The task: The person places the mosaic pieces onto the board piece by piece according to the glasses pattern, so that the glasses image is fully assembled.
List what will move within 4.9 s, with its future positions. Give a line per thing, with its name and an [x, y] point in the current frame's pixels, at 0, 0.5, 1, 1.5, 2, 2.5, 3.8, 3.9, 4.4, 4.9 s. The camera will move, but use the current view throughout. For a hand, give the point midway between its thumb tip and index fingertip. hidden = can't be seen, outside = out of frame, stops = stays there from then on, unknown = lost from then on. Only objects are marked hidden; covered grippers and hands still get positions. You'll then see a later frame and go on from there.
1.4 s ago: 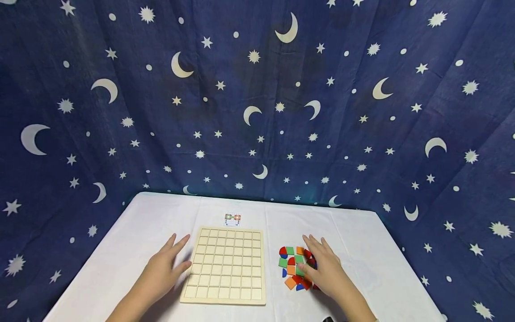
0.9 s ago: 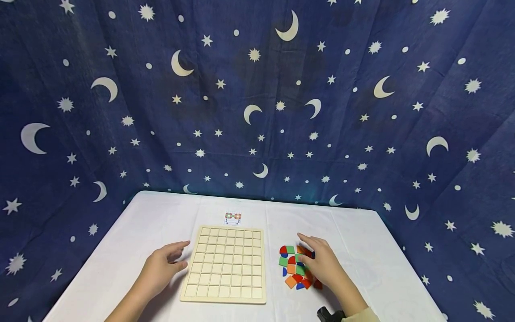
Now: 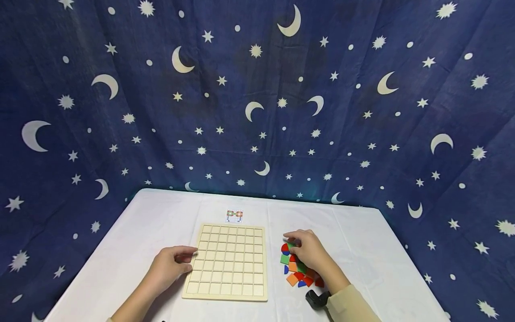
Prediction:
red quarter-circle tile: [285, 248] [284, 249] [284, 248] [269, 240] [247, 240] [240, 240] stops
right hand: [288, 245] [286, 249] [287, 249] [271, 240] [250, 238] [243, 239] [244, 240] [248, 239] [290, 244] [305, 249]

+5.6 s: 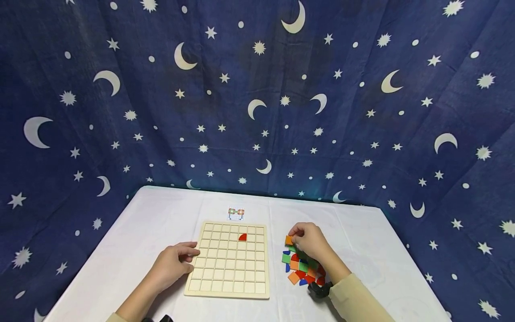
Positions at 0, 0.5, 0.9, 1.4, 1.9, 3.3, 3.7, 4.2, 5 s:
orange square tile: [290, 241] [260, 237] [251, 237] stops
red quarter-circle tile: [316, 259] [316, 259] [316, 259] [316, 259] hidden [318, 259] [312, 253] [283, 239] [261, 236]
right hand: [293, 240] [263, 236] [254, 237] [252, 241] [277, 241] [319, 262] [314, 256] [285, 238] [261, 236]

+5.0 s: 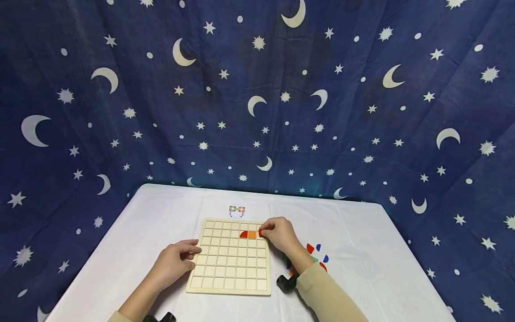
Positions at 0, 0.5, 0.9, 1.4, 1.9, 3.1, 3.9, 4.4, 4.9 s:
orange square tile: [295, 262] [295, 262] [295, 262] [295, 262] [295, 262] [295, 264] [295, 264] [293, 261] [270, 243]
right hand: [262, 233] [260, 235] [262, 236] [291, 237] [299, 261] [295, 266] [296, 266] [295, 260] [272, 242]

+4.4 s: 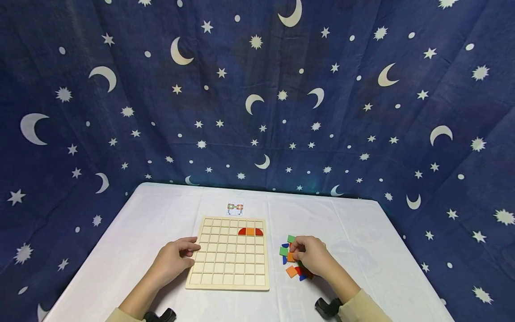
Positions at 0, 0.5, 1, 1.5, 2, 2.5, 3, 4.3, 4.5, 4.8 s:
orange square tile: [291, 257] [268, 240] [259, 239] stops
red quarter-circle tile: hidden hidden hidden hidden hidden hidden [319, 271] [299, 260] [283, 258] [265, 246]
right hand: [293, 256] [270, 239] [261, 239] [259, 243] [281, 246] [308, 263] [321, 273] [297, 263] [284, 258] [269, 247]

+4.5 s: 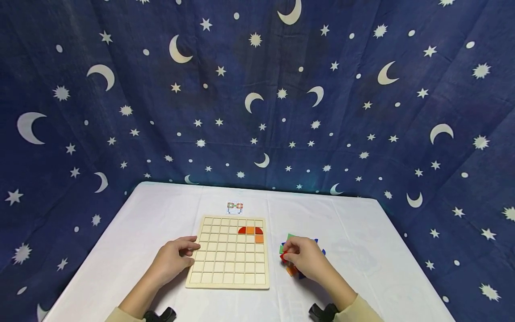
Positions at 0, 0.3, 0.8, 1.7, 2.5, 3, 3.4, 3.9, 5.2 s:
red quarter-circle tile: [283, 257] [265, 245] [259, 246] stops
orange square tile: [311, 263] [311, 263] [311, 263] [311, 263] [311, 263] [311, 263] [311, 266] [291, 253] [249, 247]
right hand: [284, 257] [268, 247] [260, 246] [261, 249] [306, 259] [314, 267] [314, 268] [294, 254] [250, 249]

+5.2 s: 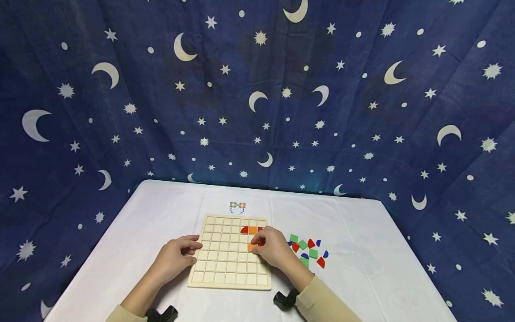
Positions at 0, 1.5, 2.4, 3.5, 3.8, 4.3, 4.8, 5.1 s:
red quarter-circle tile: [311, 276] [311, 276] [310, 276] [257, 248] [247, 245] stops
right hand: [252, 249] [307, 252] [313, 279] [256, 245] [245, 242] [244, 244] [244, 247] [253, 247]

